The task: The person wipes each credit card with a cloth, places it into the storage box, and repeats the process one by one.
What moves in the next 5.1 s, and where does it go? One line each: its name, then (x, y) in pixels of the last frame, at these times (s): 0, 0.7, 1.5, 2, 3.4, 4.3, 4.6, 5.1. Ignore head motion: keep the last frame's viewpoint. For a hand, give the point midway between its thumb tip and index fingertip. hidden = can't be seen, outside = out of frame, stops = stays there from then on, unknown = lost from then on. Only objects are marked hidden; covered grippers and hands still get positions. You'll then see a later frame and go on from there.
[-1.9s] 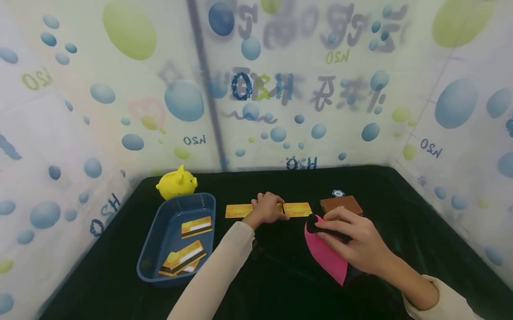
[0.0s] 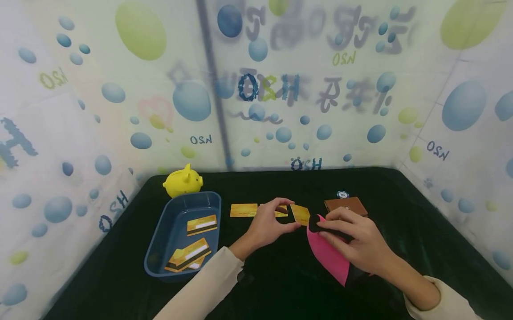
gold credit card: (301, 215) (298, 217) (297, 218) (297, 220) (301, 227) (302, 230) stops
left hand: (293, 213) (289, 214) (292, 216) (292, 219) (298, 226) (299, 228) (296, 229) (295, 231)
right hand: (317, 232) (315, 232) (310, 231) stops

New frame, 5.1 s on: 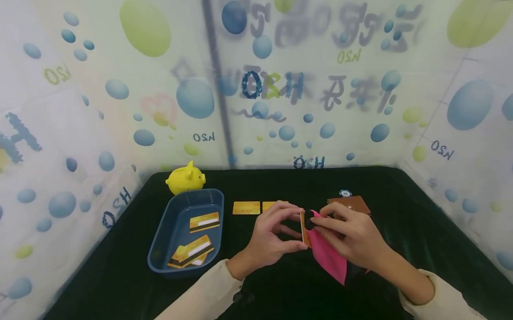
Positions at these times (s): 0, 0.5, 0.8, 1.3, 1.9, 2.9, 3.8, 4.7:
pink and black cloth: (330, 252) (332, 251) (331, 252) (330, 252) (329, 250) (311, 250) (327, 243) (327, 242)
gold credit card: (305, 229) (304, 230) (303, 229) (300, 224) (295, 219) (257, 222) (233, 230) (206, 222)
left hand: (299, 229) (297, 228) (295, 228) (292, 224) (287, 220) (245, 225) (215, 232) (192, 225)
right hand: (311, 228) (312, 227) (311, 227) (311, 228) (309, 228) (302, 224) (329, 215) (330, 213)

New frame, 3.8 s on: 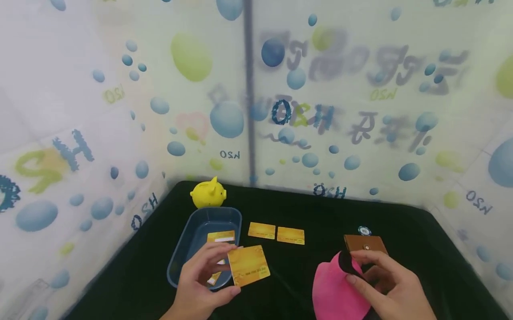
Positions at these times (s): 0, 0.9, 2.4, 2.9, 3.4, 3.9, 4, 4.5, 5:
gold credit card: (248, 265) (223, 246) (208, 258) stops
left hand: (232, 265) (211, 247) (260, 259) (285, 246) (289, 238) (296, 243) (298, 243) (296, 235) (294, 234)

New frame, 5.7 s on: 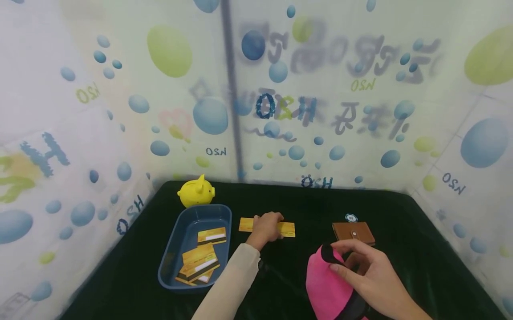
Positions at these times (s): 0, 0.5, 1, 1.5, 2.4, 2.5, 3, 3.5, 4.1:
pink and black cloth: (330, 286) (329, 287) (329, 288) (334, 280) (334, 279) (332, 279) (326, 278) (324, 276) (322, 281)
gold credit card: (285, 229) (287, 229) (295, 226) (302, 231) (300, 233) (300, 235) (300, 235) (306, 230) (309, 236)
left hand: (279, 228) (283, 226) (291, 223) (297, 226) (291, 222) (292, 223) (295, 222) (302, 227) (306, 234)
right hand: (327, 254) (325, 255) (324, 255) (328, 242) (327, 242) (326, 243) (317, 244) (312, 248) (311, 251)

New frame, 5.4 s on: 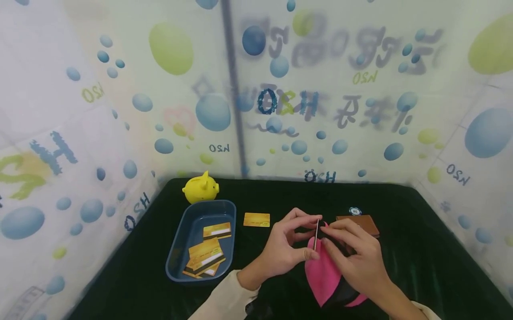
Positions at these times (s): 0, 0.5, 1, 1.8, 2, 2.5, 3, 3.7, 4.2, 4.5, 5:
gold credit card: (317, 236) (312, 236) (310, 235) (304, 228) (303, 228) (301, 225) (296, 224) (303, 225) (299, 221) (301, 225) (306, 226)
left hand: (316, 235) (312, 235) (310, 234) (300, 228) (298, 225) (295, 222) (288, 218) (288, 218) (282, 214) (284, 213) (294, 221)
right hand: (317, 236) (316, 236) (315, 237) (310, 247) (310, 248) (314, 246) (317, 243) (325, 236) stops

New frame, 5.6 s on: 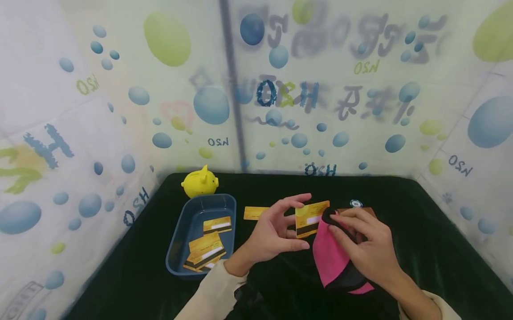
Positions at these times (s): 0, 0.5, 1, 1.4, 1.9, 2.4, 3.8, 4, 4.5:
pink and black cloth: (335, 254) (332, 257) (331, 256) (327, 256) (322, 258) (318, 262) (317, 266) stops
gold credit card: (312, 219) (305, 216) (299, 220) (302, 222) (299, 215) (304, 220) (301, 222) (300, 224) (299, 230)
left hand: (301, 223) (295, 213) (292, 209) (295, 211) (297, 214) (301, 220) (301, 222) (300, 222) (295, 225)
right hand: (326, 224) (324, 225) (323, 226) (320, 231) (312, 234) (308, 232) stops

